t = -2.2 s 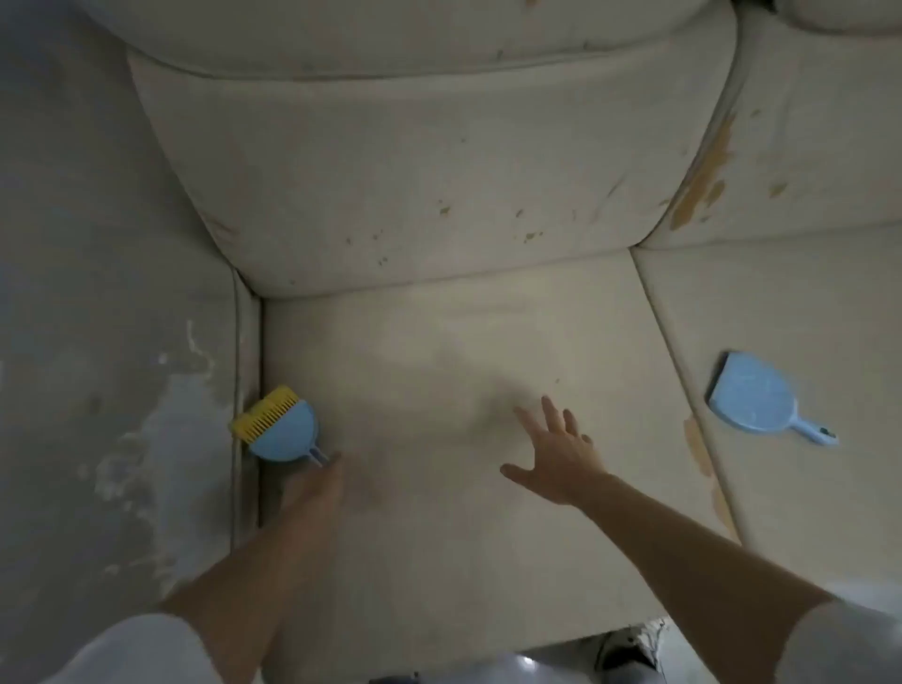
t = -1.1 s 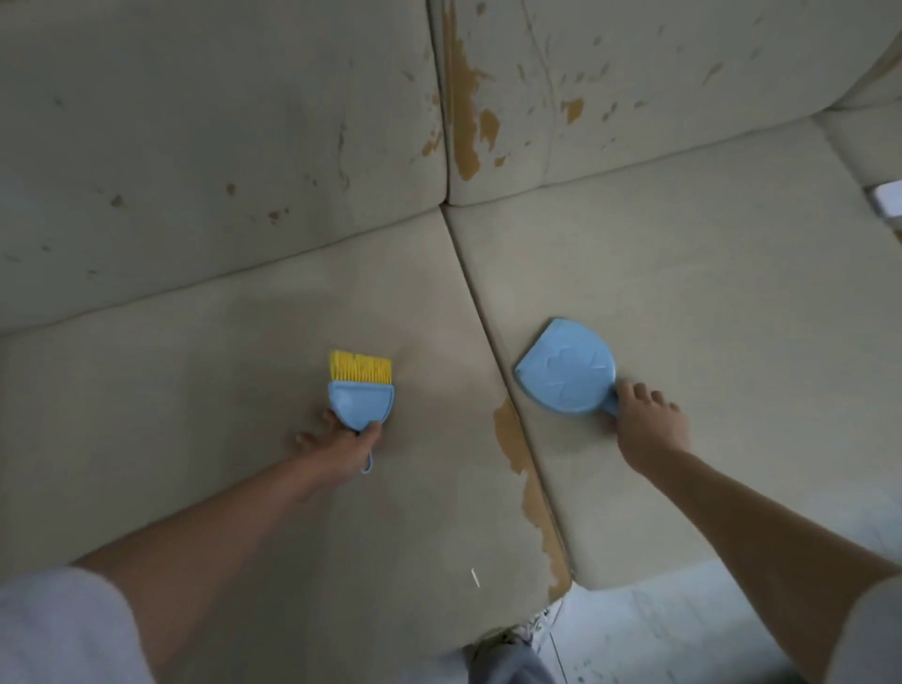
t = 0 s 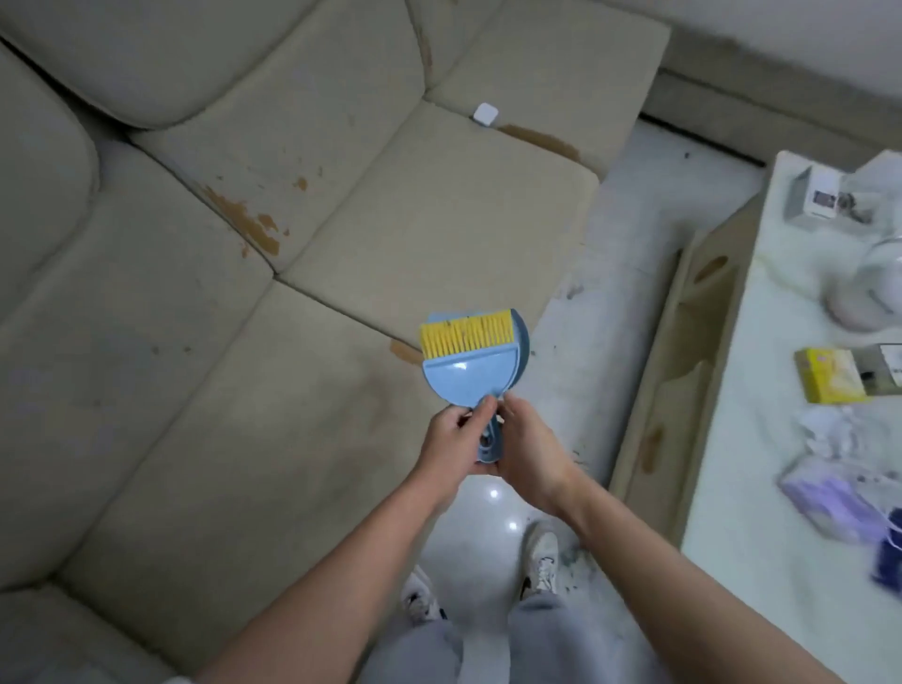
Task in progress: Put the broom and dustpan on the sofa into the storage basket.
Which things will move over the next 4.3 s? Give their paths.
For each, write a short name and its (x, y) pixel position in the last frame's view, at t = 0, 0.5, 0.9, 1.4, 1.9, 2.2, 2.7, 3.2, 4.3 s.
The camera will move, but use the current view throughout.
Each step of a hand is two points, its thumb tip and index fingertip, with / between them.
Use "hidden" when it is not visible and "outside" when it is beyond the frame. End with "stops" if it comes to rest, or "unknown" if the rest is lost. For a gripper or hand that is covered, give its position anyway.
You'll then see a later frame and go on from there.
small blue brush with yellow bristles: (471, 361) (645, 419) (812, 502) outside outside outside outside outside outside
small blue dustpan: (493, 360) (681, 428) (858, 508) outside outside outside outside outside outside
left hand: (493, 402)/(499, 415) (672, 468)/(593, 404) (827, 528)/(814, 508) outside outside outside outside outside outside
right hand: (491, 398)/(455, 396) (660, 508)/(644, 476) (834, 566)/(817, 562) outside outside outside outside outside outside

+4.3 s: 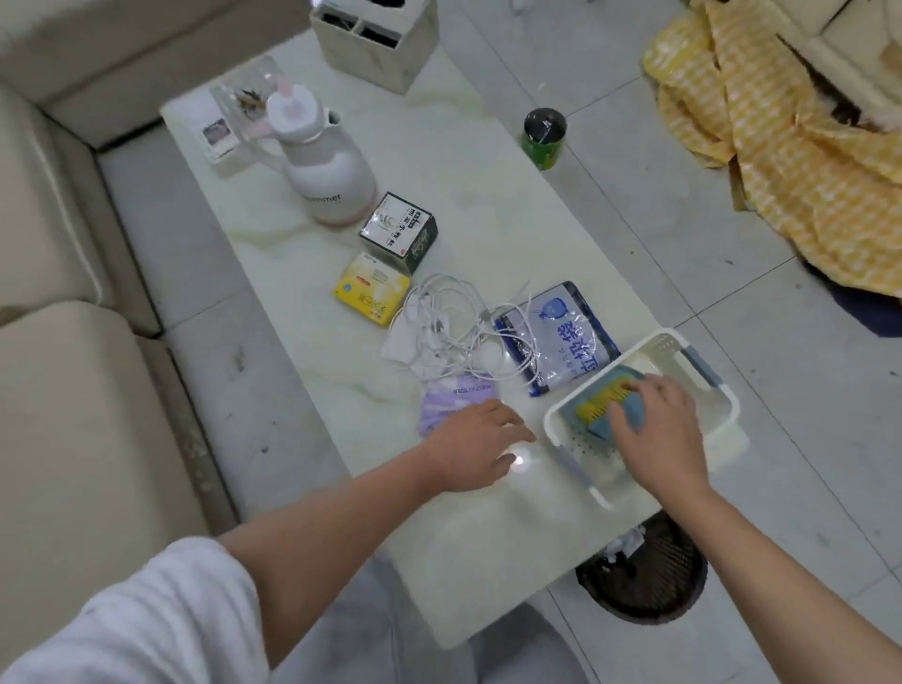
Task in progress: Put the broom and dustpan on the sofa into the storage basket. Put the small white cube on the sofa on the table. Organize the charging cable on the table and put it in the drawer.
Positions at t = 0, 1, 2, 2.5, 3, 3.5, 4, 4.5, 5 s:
small blue dustpan: (612, 406) hidden hidden hidden (632, 418) stops
small white cube: outside outside outside (0, 299) (207, 269) (306, 312) (338, 284) (323, 254) hidden
white charging cable: (465, 327) (465, 327) (465, 327) (465, 327) (465, 327) (463, 325) (461, 279) (423, 286) (311, 344)
left hand: (511, 457)/(530, 434) outside outside (34, 308)/(25, 302) (224, 282)/(236, 282) (321, 324)/(325, 327) (367, 302)/(367, 304) (356, 251)/(375, 246) (302, 324)/(311, 323)
right hand: (615, 406)/(621, 388) outside/(48, 360) (69, 378)/(52, 340) (38, 335)/(49, 324) (286, 275)/(287, 280) (421, 352)/(457, 312) (459, 308)/(465, 302) (414, 316)/(409, 294) (309, 372)/(332, 359)

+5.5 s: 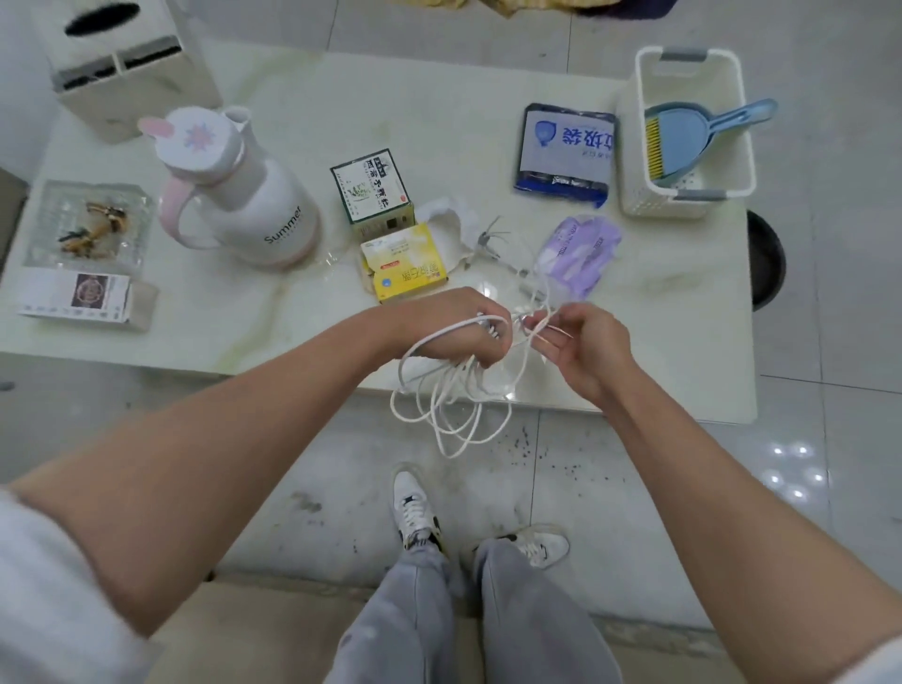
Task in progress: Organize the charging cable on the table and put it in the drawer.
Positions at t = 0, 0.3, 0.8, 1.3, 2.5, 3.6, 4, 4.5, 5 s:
white charging cable: (462, 374) (474, 383) (481, 385) (488, 426) (495, 488) (542, 455) (538, 443) (544, 441) (537, 447)
cream wooden drawer: hidden hidden hidden hidden (516, 447) (514, 472) stops
left hand: (491, 359)/(496, 358) (491, 351)/(492, 349) (495, 348)/(498, 270) (482, 382)/(482, 382) (515, 436)/(514, 430) (511, 467)/(522, 449) (470, 446)/(466, 423) (500, 440)/(490, 400) (469, 466)/(467, 432)
right hand: (552, 323)/(546, 312) (504, 317)/(545, 294) (517, 379)/(501, 392) (572, 446)/(563, 439) (487, 490)/(491, 470) (552, 452)/(554, 455) (535, 455)/(565, 432) (553, 455)/(574, 434) (553, 461)/(556, 448)

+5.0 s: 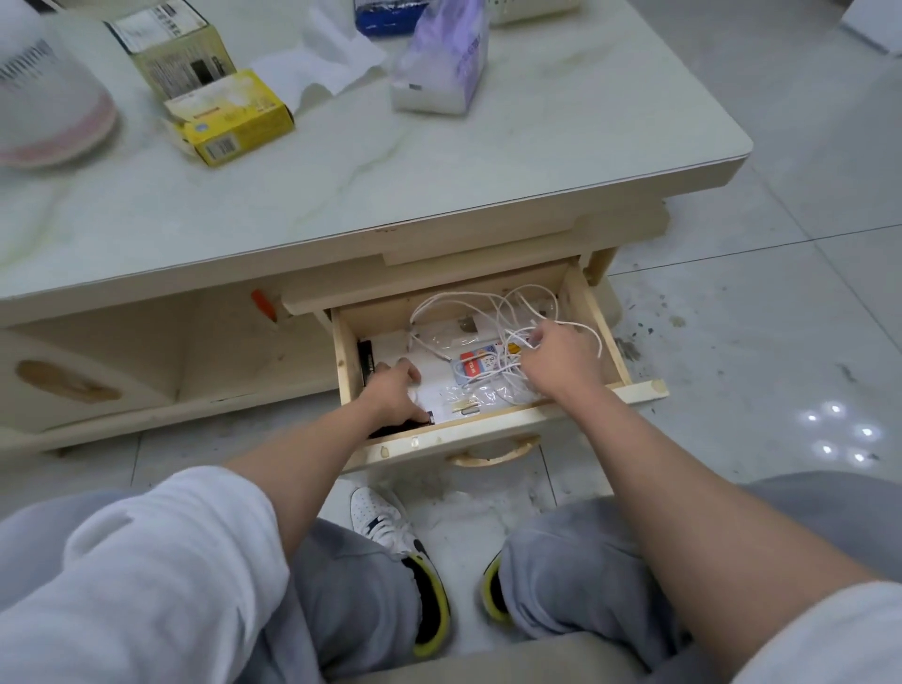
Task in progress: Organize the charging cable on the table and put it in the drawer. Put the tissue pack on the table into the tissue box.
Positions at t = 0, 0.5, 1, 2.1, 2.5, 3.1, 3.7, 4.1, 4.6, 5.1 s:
white charging cable: (500, 331) (525, 342) (525, 342) hidden hidden hidden hidden hidden hidden hidden
cream wooden drawer: (486, 391) (486, 395) (471, 344) (439, 305) (439, 305) hidden hidden hidden hidden hidden
purple tissue pack: (441, 58) (441, 58) (441, 58) (441, 58) (441, 58) (437, 29) (428, 4) outside (335, 10) outside
loose white tissue sheet: (317, 62) (317, 62) (317, 62) (317, 62) (317, 62) (320, 58) outside (451, 10) (370, 56) outside
left hand: (430, 420)/(416, 380) (397, 237)/(401, 182) (362, 205)/(383, 189) (361, 147)/(373, 149) (348, 54)/(358, 54) (300, 66)/(322, 30) outside (439, 6)/outside (366, 39)/(356, 61) outside
right hand: (532, 352)/(531, 338) (494, 441)/(485, 422) (474, 358)/(470, 326) (437, 128)/(446, 137) (363, 14)/outside (389, 83)/(384, 81) outside (467, 6)/outside (375, 10)/(363, 6) outside

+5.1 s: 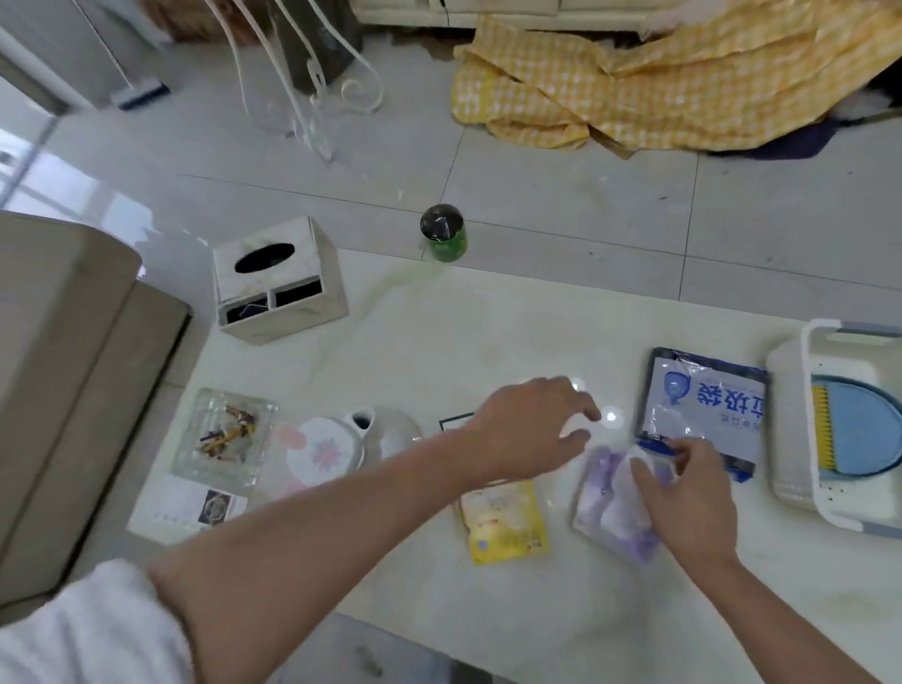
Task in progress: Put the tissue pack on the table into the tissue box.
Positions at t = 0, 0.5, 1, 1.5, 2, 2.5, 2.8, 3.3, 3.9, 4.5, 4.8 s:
purple tissue pack: (620, 501) (624, 482) (624, 482) (624, 482) (624, 482) (627, 500) (642, 508) (700, 397) (733, 338) (620, 332) (575, 330)
loose white tissue sheet: (634, 494) (634, 493) (633, 492) (633, 492) (633, 492) (630, 504) (651, 510) (715, 394) (759, 318) (627, 325) (574, 327)
white marbled tissue box: (279, 279) (281, 276) (295, 278) (518, 322) (556, 348) (566, 346) (567, 340) (566, 338) (564, 343) stops
left hand: (586, 431)/(596, 412) (322, 316)/(322, 294) (315, 312)/(336, 301) (539, 363)/(558, 361) (562, 379)/(547, 355) (544, 352)/(562, 334) (567, 370)/(576, 326) (621, 331)/(615, 343) (589, 343)/(598, 359) (610, 329)/(605, 336) (554, 315)/(523, 283)
right hand: (633, 463)/(665, 454) (432, 354)/(438, 340) (463, 415)/(483, 397) (578, 375)/(568, 378) (602, 376)/(619, 359) (642, 483)/(637, 455) (671, 475)/(666, 480) (751, 381)/(748, 393) (783, 380)/(789, 337) (682, 346)/(673, 330) (694, 435)/(714, 405)

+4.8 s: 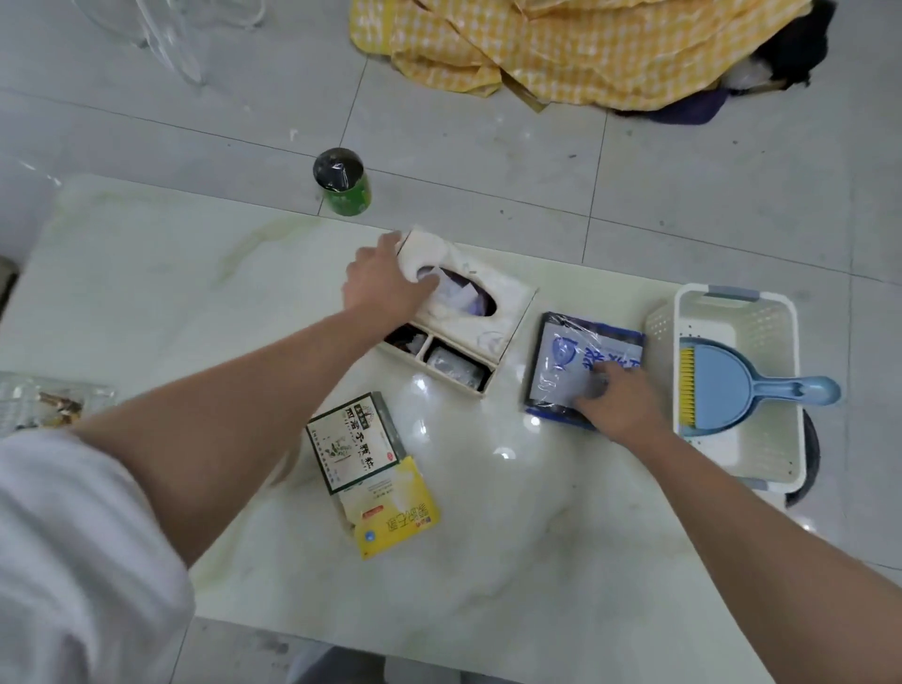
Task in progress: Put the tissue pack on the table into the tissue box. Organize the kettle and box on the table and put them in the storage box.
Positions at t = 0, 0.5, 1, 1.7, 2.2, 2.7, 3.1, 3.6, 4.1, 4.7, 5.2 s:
white marbled tissue box: (454, 310) (454, 310) (520, 314) (554, 320) stops
blue pack of garbage bags: (582, 367) (569, 363) (636, 251) (598, 295) stops
white kettle with pink handle: (286, 465) (286, 465) (286, 465) (286, 465) (286, 465) (159, 458) (163, 450) (109, 437) (76, 454) (363, 341) (453, 285)
green and white carton: (354, 441) (354, 441) (354, 441) (354, 441) (334, 437) (306, 316) stops
small yellow box: (389, 506) (389, 506) (389, 506) (389, 506) (389, 506) (365, 532) (362, 496) (325, 434) (236, 361) (237, 380) (237, 380)
left hand: (431, 276)/(399, 239) (415, 278)/(388, 271) (478, 283)/(450, 277) (373, 405)/(371, 380) (307, 473)/(328, 447) (147, 517)/(122, 487) (170, 497)/(152, 513) (132, 482)/(114, 509) (92, 513)/(95, 519) (387, 383)/(350, 426) (470, 310)/(439, 353)
right hand: (572, 399)/(594, 368) (561, 381)/(615, 374) (662, 271)/(668, 259) (404, 430)/(438, 412) (329, 453)/(367, 436) (333, 573)/(355, 458) (328, 507)/(338, 409) (294, 490)/(317, 404) (252, 412)/(224, 397) (517, 330)/(527, 299) (669, 385)/(676, 329)

